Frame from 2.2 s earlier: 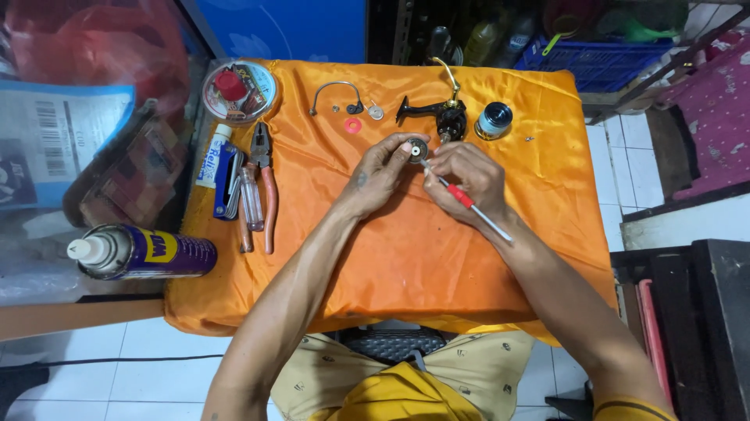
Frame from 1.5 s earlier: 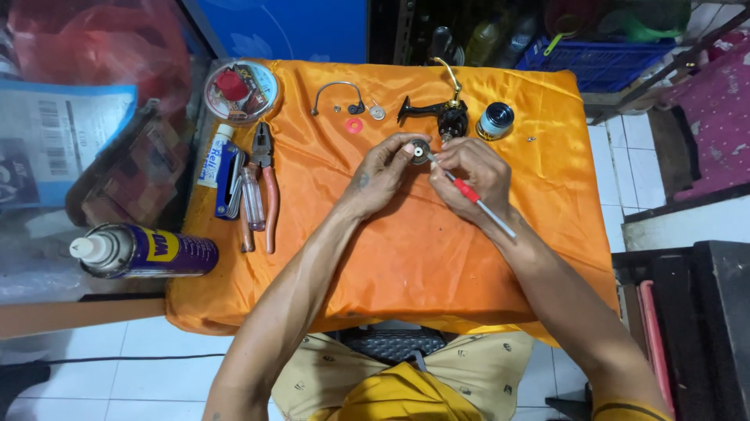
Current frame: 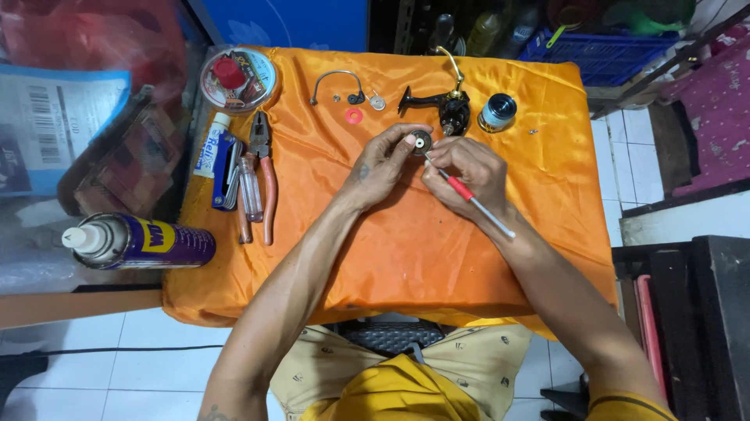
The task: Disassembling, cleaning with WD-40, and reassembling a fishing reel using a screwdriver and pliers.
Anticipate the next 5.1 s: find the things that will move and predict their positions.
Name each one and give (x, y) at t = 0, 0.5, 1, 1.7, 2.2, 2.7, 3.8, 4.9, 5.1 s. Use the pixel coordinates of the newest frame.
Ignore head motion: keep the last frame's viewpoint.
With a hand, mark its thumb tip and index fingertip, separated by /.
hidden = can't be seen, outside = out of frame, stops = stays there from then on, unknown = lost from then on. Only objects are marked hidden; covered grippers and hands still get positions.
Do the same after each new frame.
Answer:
red-handled screwdriver: (468, 194) (475, 192) (473, 191) (473, 195) (474, 191) (476, 189) (481, 186) stops
left hand: (416, 136)/(432, 123) (418, 137)/(432, 123) (417, 135)/(432, 123) (417, 135)/(433, 125) (416, 132)/(435, 134) (419, 136)/(428, 137) (419, 154)/(424, 123) (419, 153)/(428, 131) (422, 160)/(429, 138)
right hand: (427, 162)/(435, 167) (433, 158)/(441, 165) (428, 161)/(437, 164) (427, 164)/(437, 167) (430, 160)/(439, 163) (431, 157)/(441, 161) stops

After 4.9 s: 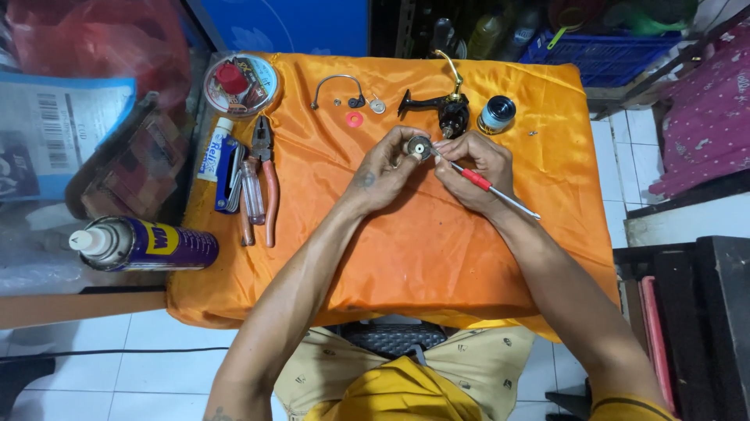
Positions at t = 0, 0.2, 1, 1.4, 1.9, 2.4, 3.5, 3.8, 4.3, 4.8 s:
round metal reel gear: (420, 147) (419, 152) (418, 153) (419, 154) (417, 155) (414, 153) (422, 152) (427, 157) (402, 123) (400, 127)
red-handled screwdriver: (483, 184) (482, 185) (484, 183) (488, 182) (487, 187) (480, 192) (489, 185) (487, 184) (460, 209) (430, 183)
small stained white rag: hidden hidden hidden hidden (393, 166) hidden (392, 165) (396, 168) (396, 164) (413, 150)
left hand: (417, 156)/(427, 134) (421, 162)/(427, 140) (420, 161)/(429, 144) (419, 164)/(428, 147) (420, 164)/(431, 144) (418, 163)/(433, 139) (421, 162)/(421, 138) (425, 166)/(427, 142) (409, 130)/(407, 108) (406, 132)/(409, 113)
right hand: (434, 155)/(447, 160) (432, 159)/(444, 163) (436, 159)/(447, 161) (435, 160)/(448, 163) (436, 166)/(447, 168) (432, 170)/(442, 171) (434, 158)/(450, 161) (434, 154)/(449, 159) (422, 173)/(413, 151) (424, 159)/(427, 145)

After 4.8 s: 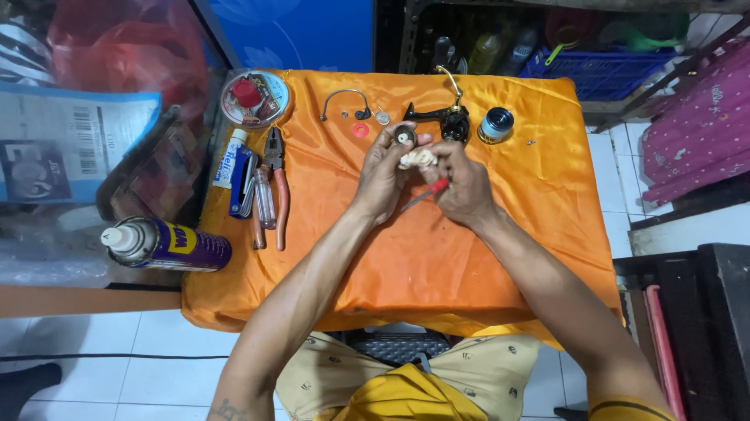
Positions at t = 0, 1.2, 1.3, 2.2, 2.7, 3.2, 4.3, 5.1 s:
round metal reel gear: (404, 137) (414, 139) (417, 140) (434, 148) (437, 148) (430, 156) (434, 161) (428, 162)
red-handled screwdriver: (434, 189) (467, 166) (474, 163) (470, 160) (461, 171) (458, 173) (464, 174) (455, 178)
small stained white rag: (417, 158) (441, 151) (447, 147) (443, 156) (454, 150) (441, 165) (446, 169) (439, 172)
left hand: (411, 141)/(413, 124) (407, 153)/(404, 123) (414, 153)/(410, 123) (419, 152)/(421, 129) (424, 153)/(429, 136) (417, 150)/(424, 144) (424, 163)/(431, 166) (417, 149)/(425, 173)
right hand: (427, 167)/(430, 153) (454, 152)/(452, 139) (458, 145)/(455, 134) (441, 151)/(435, 141) (446, 145)/(445, 119) (438, 155)/(436, 146) (444, 156)/(439, 148) (435, 161)/(429, 148)

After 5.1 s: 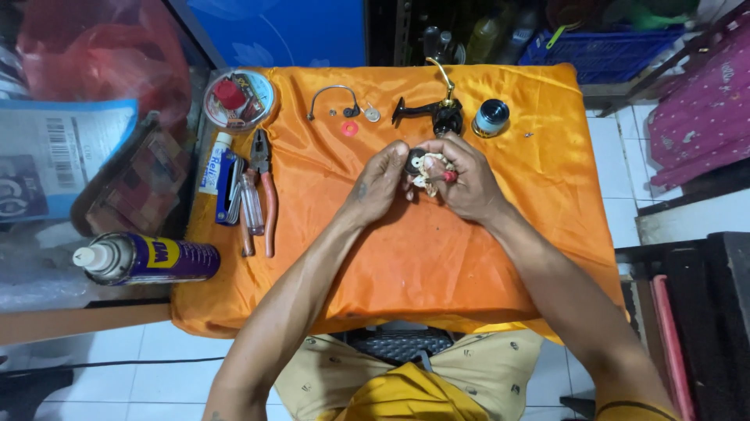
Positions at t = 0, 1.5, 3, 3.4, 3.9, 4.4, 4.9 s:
round metal reel gear: (417, 160) (419, 160) (409, 143) (415, 160) (413, 168) (412, 153) (390, 140)
small stained white rag: (429, 171) (430, 169) (429, 157) (426, 174) (427, 179) (424, 164) (419, 156)
left hand: (404, 147)/(415, 172) (408, 150)/(427, 165) (399, 135)/(408, 143) (411, 145)/(419, 164) (406, 139)/(413, 186) (396, 133)/(416, 146) (380, 125)/(398, 140)
right hand: (425, 159)/(418, 146) (425, 156)/(415, 137) (428, 149)/(425, 133) (420, 161)/(411, 145) (420, 168)/(419, 161) (424, 153)/(421, 145) (426, 157)/(438, 151)

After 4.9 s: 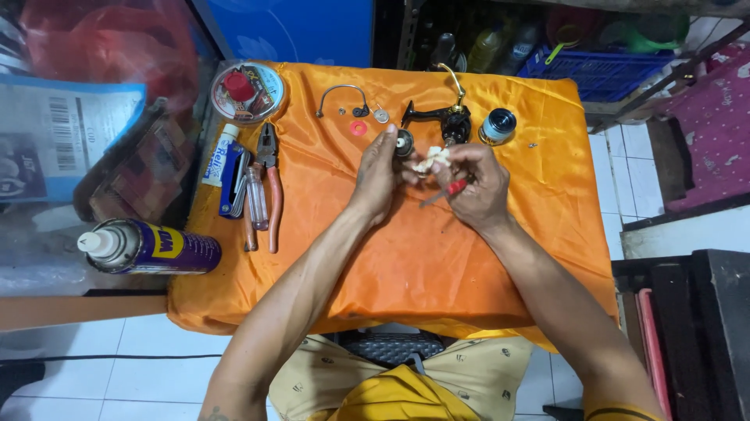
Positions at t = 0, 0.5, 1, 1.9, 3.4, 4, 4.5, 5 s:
round metal reel gear: (402, 143) (404, 143) (427, 153) (434, 149) (439, 148) (431, 162) (429, 147) (432, 151)
red-handled screwdriver: (451, 189) (425, 211) (441, 190) (445, 182) (457, 157) (452, 165) (443, 164) (455, 145)
small stained white rag: (430, 160) (406, 181) (403, 167) (399, 141) (427, 150) (414, 153) (404, 149) (413, 154)
left hand: (393, 127)/(409, 143) (396, 127)/(407, 147) (409, 136)/(421, 130) (406, 141)/(401, 109) (427, 157)/(428, 135) (422, 151)/(426, 140) (419, 147)/(417, 140) (423, 153)/(421, 147)
right hand: (437, 162)/(450, 156) (405, 184)/(398, 173) (427, 165)/(434, 137) (432, 162)/(444, 134) (440, 155)/(436, 122) (439, 169)/(425, 138) (429, 164)/(440, 133) (439, 147)/(432, 130)

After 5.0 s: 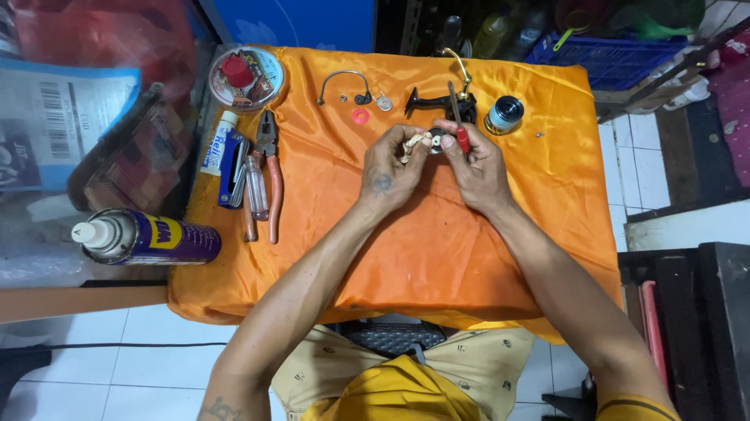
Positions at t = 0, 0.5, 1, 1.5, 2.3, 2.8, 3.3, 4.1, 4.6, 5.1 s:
round metal reel gear: (436, 140) (437, 139) (442, 142) (437, 146) (439, 166) (439, 147) (435, 143) (420, 129) (409, 122) (399, 115)
red-handled screwdriver: (461, 133) (454, 138) (456, 136) (456, 143) (448, 144) (458, 138) (457, 136) (484, 119) (465, 122) (447, 141)
small stained white rag: (416, 143) (420, 143) (427, 149) (421, 148) (409, 137) (404, 168) hidden hidden hidden hidden
left hand: (427, 142)/(425, 135) (429, 145)/(429, 144) (430, 150)/(434, 136) (427, 150)/(435, 129) (410, 137)/(420, 126) (410, 143)/(427, 139) (418, 135)/(434, 143) (407, 124)/(423, 123) (395, 119)/(408, 127) (384, 116)/(397, 124)
right hand: (444, 136)/(437, 118) (440, 142)/(435, 117) (443, 145)/(444, 143) (438, 160)/(438, 152) (442, 154)/(446, 172) (446, 145)/(443, 156) (440, 140)/(431, 140) (473, 125)/(466, 108) (466, 128)/(451, 117) (457, 148)/(442, 137)

